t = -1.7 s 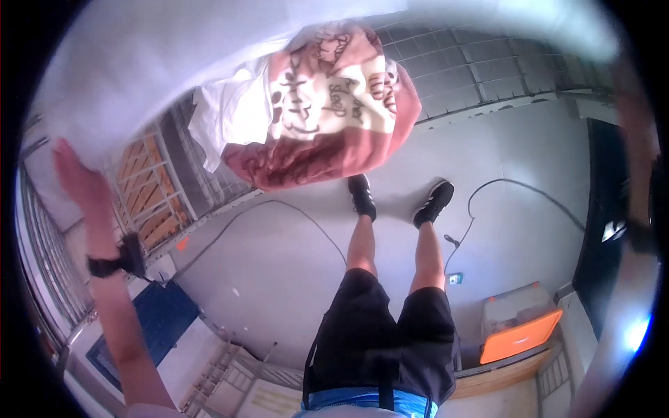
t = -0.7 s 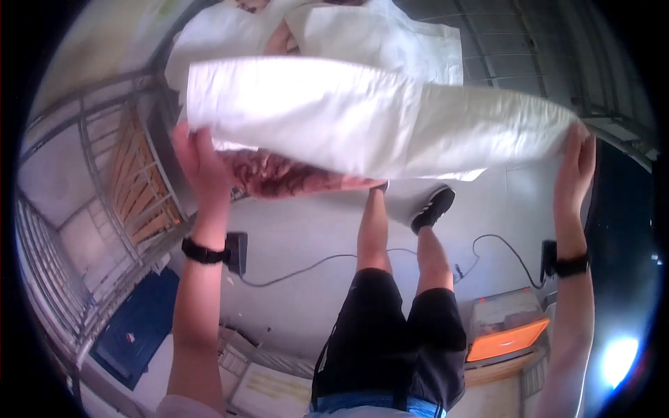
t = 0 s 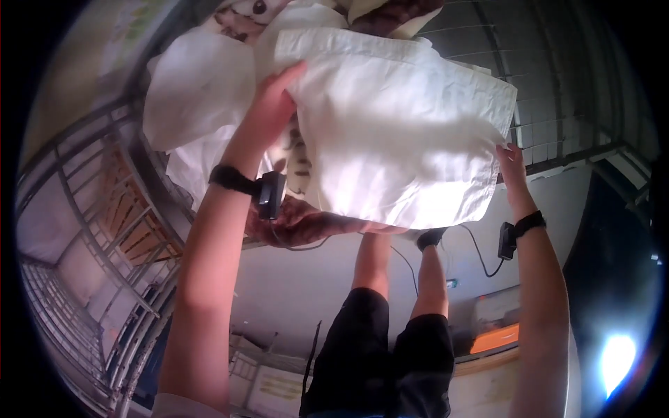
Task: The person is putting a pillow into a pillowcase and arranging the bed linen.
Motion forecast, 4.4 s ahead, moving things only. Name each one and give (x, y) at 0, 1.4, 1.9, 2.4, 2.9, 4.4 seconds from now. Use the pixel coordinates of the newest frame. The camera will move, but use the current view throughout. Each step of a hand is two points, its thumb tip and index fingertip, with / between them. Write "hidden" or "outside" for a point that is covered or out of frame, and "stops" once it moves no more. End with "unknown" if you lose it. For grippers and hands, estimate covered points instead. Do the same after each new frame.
white pillowcase: (397, 131) (403, 152) (416, 247) (422, 96) stops
white pillowcase: (204, 84) (204, 84) (204, 84) (204, 84) (154, 170) outside
left hand: (309, 82)/(312, 68) (272, 241)/(265, 237) (241, 287)/(232, 280) (182, 108)/(151, 109) (146, 190)/(144, 178) outside
right hand: (497, 140)/(509, 138) (485, 128)/(482, 107) (630, 164)/(619, 139) (500, 19)/outside (467, 136)/(474, 110) outside

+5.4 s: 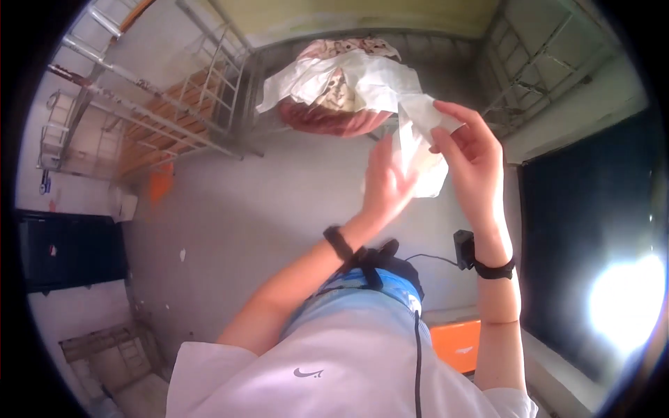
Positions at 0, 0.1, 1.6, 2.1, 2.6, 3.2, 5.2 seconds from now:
white pillowcase: (420, 146) (419, 145) (317, 89) (320, 71) (323, 55) (340, 95) (364, 47)
left hand: (416, 173)/(394, 133) (396, 157)/(382, 128) (259, 65)/(254, 61) unknown

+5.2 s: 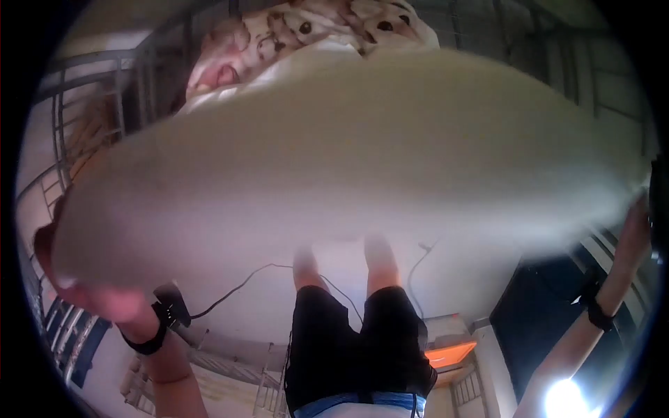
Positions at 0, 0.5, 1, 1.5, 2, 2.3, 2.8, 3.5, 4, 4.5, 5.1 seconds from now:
white pillowcase: (355, 157) (380, 130) (382, 133) (374, 140) (375, 140) (373, 141) (393, 145) (399, 148) stops
white pillowcase: (207, 140) (207, 140) (207, 140) (207, 140) (207, 140) (207, 140) (207, 140) (262, 125) (285, 269) (320, 306) (325, 258)
left hand: (86, 262)/(72, 235) (305, 215)/(307, 201) (318, 195)/(309, 191) (300, 220)/(296, 223) (306, 215)/(297, 211) (303, 217)/(301, 217) (275, 185)/(266, 179) (145, 192)/(148, 182) (267, 373)/(267, 370) (299, 395)/(295, 392) (247, 417)/(237, 415)

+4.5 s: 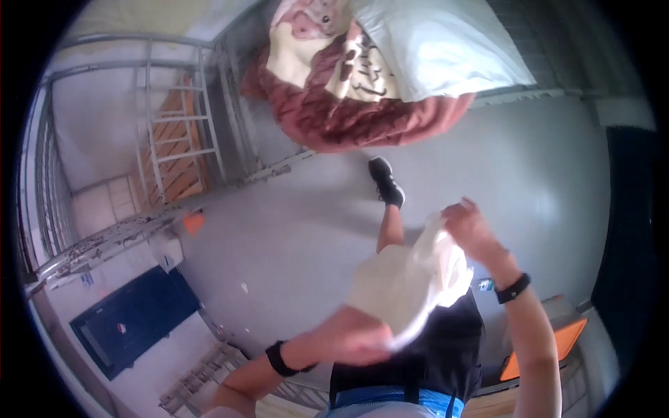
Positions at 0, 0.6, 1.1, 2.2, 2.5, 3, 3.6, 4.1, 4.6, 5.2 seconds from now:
white pillowcase: (413, 282) outside outside outside (323, 395) (252, 307) (132, 185) (112, 64) (107, 139) (283, 139)
left hand: (384, 345)/(377, 336) (271, 373)/(251, 353) outside outside outside (139, 296)/(145, 282) (61, 181)/(78, 183) (35, 147)/(51, 126) (97, 204)/(110, 186) (232, 194)/(245, 192)
right hand: (450, 224)/(447, 216) outside outside (437, 415)/(436, 393) (391, 363)/(402, 340) (438, 318)/(444, 302) unknown

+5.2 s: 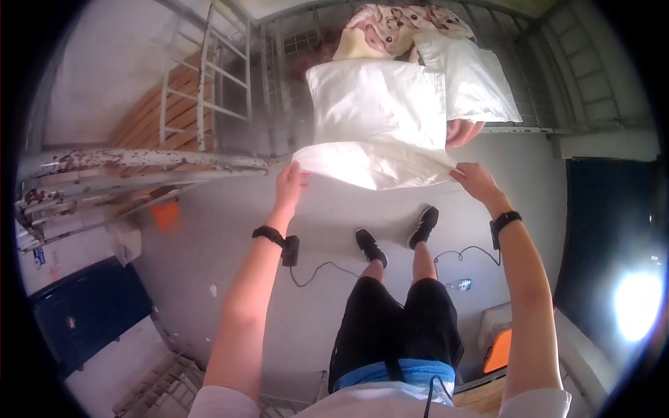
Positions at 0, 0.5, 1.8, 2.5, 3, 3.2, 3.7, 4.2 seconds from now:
white pillowcase: (376, 120) (375, 107) (377, 119) (378, 129) (380, 123) (378, 91) (377, 112) (377, 113)
left hand: (298, 159)/(305, 163) (293, 132)/(296, 136) (333, 114)/(339, 109) (343, 128)/(345, 116) (338, 110)/(335, 107) (333, 71)/(327, 69) (321, 115)/(313, 115) (310, 112)/(301, 117)
right hand: (454, 171)/(460, 173) (456, 125)/(463, 127) (445, 120)/(441, 117) (432, 133)/(432, 120) (440, 131)/(440, 129) (447, 80)/(448, 79) (438, 142)/(447, 138) (446, 152)/(453, 158)

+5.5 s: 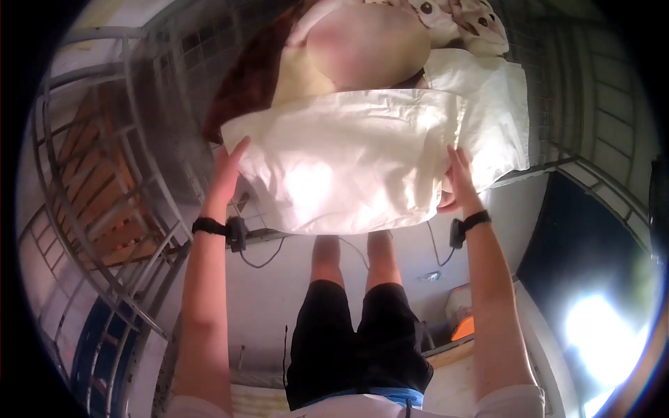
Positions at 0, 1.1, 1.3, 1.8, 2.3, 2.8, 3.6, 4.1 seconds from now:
white pillowcase: (345, 159) (513, 192) (496, 140) (459, 124) (458, 120) (459, 119) (463, 118) (479, 124)
left hand: (245, 137)/(248, 133) (423, 227)/(425, 218) (405, 126)/(395, 123) (402, 113)/(380, 108) (400, 72)/(397, 82) (409, 115)/(383, 113) (437, 124)/(420, 120) (429, 120)/(415, 116)
right hand: (450, 144)/(446, 143) (588, 179)/(585, 175) (561, 114)/(560, 112) (504, 156)/(509, 148) (501, 162)/(505, 159) (504, 150)/(505, 149) (505, 151)/(500, 148) (532, 160)/(525, 153)

